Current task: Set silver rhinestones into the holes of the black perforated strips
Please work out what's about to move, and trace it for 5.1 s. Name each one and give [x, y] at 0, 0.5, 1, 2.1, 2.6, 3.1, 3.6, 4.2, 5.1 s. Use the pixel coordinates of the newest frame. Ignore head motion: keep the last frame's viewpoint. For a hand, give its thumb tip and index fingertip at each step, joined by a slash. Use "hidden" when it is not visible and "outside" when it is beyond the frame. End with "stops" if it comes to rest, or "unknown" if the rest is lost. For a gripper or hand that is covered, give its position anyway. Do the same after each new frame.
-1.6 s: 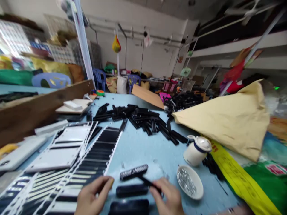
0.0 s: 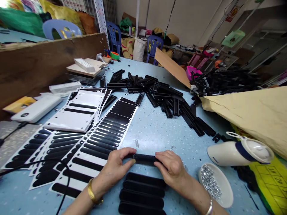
black adhesive strip: [146, 158] [145, 158] [144, 158] [147, 158] [152, 158] [155, 163] [160, 165] [149, 169] hidden
black perforated strip: [145, 160] [144, 160] [143, 160] [146, 160] [151, 159] [153, 163] [158, 164] [148, 166] hidden
small black hex key: hidden hidden hidden hidden hidden hidden [179, 174] [185, 180] [185, 180]
left hand: [134, 159]/[139, 152] [134, 159]/[138, 152] [135, 155]/[138, 153] [138, 154]/[138, 154] [143, 158]/[145, 151] [155, 160]/[153, 164] [156, 166]/[163, 164] [142, 175]/[148, 162] outside
right hand: [157, 161]/[152, 159] [157, 161]/[152, 160] [156, 161]/[152, 161] [159, 159]/[154, 158] [165, 155]/[164, 164] [157, 157]/[158, 161] [190, 182]/[180, 183] [156, 177]/[152, 169] [151, 168]/[148, 166]

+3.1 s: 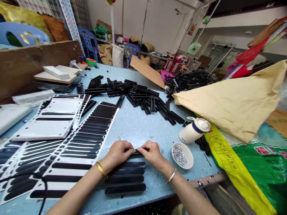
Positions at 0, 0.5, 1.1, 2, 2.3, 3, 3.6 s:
black adhesive strip: [136, 153] [140, 152] [130, 157] hidden hidden hidden hidden
black perforated strip: [135, 155] [139, 154] [130, 158] hidden hidden hidden hidden
batch of glossy black strips: [126, 177] [126, 177] [127, 179] [124, 185] [126, 183] [129, 185] hidden
left hand: [135, 150]/[135, 154] [136, 154]/[142, 152] [125, 164]/[130, 153] outside/[116, 208] [124, 202]/[124, 205] [127, 188]/[120, 184] unknown
right hand: [137, 148]/[139, 152] [164, 161]/[158, 164] [136, 162]/[133, 157] [131, 155]/[130, 156] [126, 176]/[136, 172] [133, 172]/[138, 163] unknown

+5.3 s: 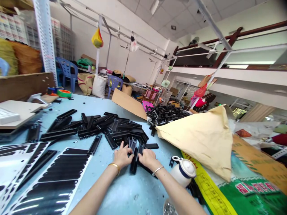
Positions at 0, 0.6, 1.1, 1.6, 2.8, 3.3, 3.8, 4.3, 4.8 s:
black perforated strip: hidden [139, 182] [133, 190] [122, 190] outside outside outside outside outside
black perforated strip: hidden [151, 179] [158, 177] [144, 178] outside outside stops
black perforated strip: hidden [112, 190] outside stops
small black plastic scrap: hidden hidden hidden hidden [118, 213] [118, 212] [185, 207] hidden hidden
left hand: [134, 156]/[132, 154] [138, 183]/[140, 171] [133, 207]/[145, 191] [117, 210]/[133, 190] outside outside unknown
right hand: [139, 154]/[142, 156] outside [155, 190]/[156, 190] [148, 184]/[151, 179] outside [120, 210]/outside [180, 205]/[178, 203] [193, 194]/[192, 198] outside

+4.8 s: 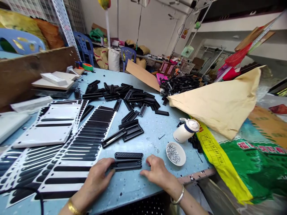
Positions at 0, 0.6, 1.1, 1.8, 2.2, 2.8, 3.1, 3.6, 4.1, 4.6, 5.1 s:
black perforated strip: [126, 165] [129, 173] [129, 163] [127, 168] [127, 168] [127, 168] [127, 168] [127, 168] [127, 168] [130, 175] [129, 174]
black perforated strip: [129, 155] [129, 155] [129, 156] [127, 162] [127, 162] [127, 162] [127, 162] [127, 162] [127, 162] [130, 169] [129, 167]
black perforated strip: [114, 138] [114, 138] [114, 138] [115, 136] [124, 149] [129, 153] [129, 153] [129, 153] [129, 153] [130, 163] [129, 160]
black perforated strip: [133, 134] [133, 134] [133, 134] [131, 136] [131, 137] [133, 140] [129, 150] [129, 150] [129, 150] [131, 158] [129, 155]
black perforated strip: [132, 129] [132, 129] [132, 129] [132, 129] [132, 129] [132, 129] [132, 129] [129, 133] [131, 142] [131, 151] [130, 150]
left hand: [112, 167]/[115, 163] [113, 175]/[116, 169] [114, 166]/[121, 151] [111, 139]/[114, 133] [117, 150]/[124, 146] [117, 139]/[121, 138] [117, 142]/[119, 146] [120, 133]/[122, 128] [121, 141]/[122, 143] [117, 154]/[120, 147] [115, 150]/[117, 143]
right hand: [142, 170]/[145, 164] [144, 174]/[144, 171] [139, 168]/[141, 152] [139, 137]/[136, 129] [138, 137]/[136, 134] [138, 141]/[136, 142] [140, 140]/[138, 140] [138, 132]/[137, 129] [143, 145]/[138, 141] [145, 146]/[139, 145] [144, 142]/[141, 143]

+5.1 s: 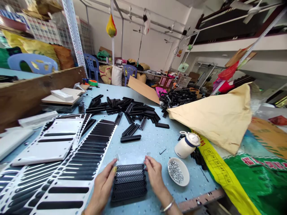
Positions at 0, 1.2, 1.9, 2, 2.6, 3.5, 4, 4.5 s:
black perforated strip: [130, 139] [133, 161] [131, 163] stops
pinch of silver rhinestones: hidden hidden hidden hidden [176, 169] [131, 182] [128, 174] [130, 174]
left hand: [116, 166]/[118, 159] [122, 160]/[125, 158] [118, 161]/[121, 157] [117, 160]/[121, 157] [117, 163]/[122, 160] [116, 163]/[122, 163] [116, 162]/[123, 161] [118, 173]/[120, 168]
right hand: [145, 158]/[142, 158] [144, 153]/[143, 163] [162, 164]/[159, 161] [175, 172]/[171, 167] [177, 170]/[174, 172] [135, 182]/[132, 184] [135, 170]/[131, 169] [139, 166]/[137, 166]

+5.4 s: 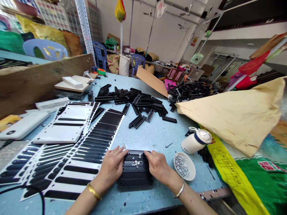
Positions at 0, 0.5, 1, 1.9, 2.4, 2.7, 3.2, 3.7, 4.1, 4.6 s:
left hand: [121, 158]/[129, 151] [119, 161]/[129, 152] [117, 160]/[129, 151] [119, 157]/[129, 152] [119, 166]/[132, 158] [115, 165]/[128, 158] [115, 167]/[128, 157] [111, 169]/[126, 158] [115, 162]/[126, 155] [117, 164]/[129, 157]
right hand: [150, 158]/[143, 152] [155, 160]/[147, 153] [156, 160]/[148, 154] [153, 157]/[147, 153] [152, 161]/[143, 157] [159, 165]/[149, 158] [158, 169]/[149, 159] stops

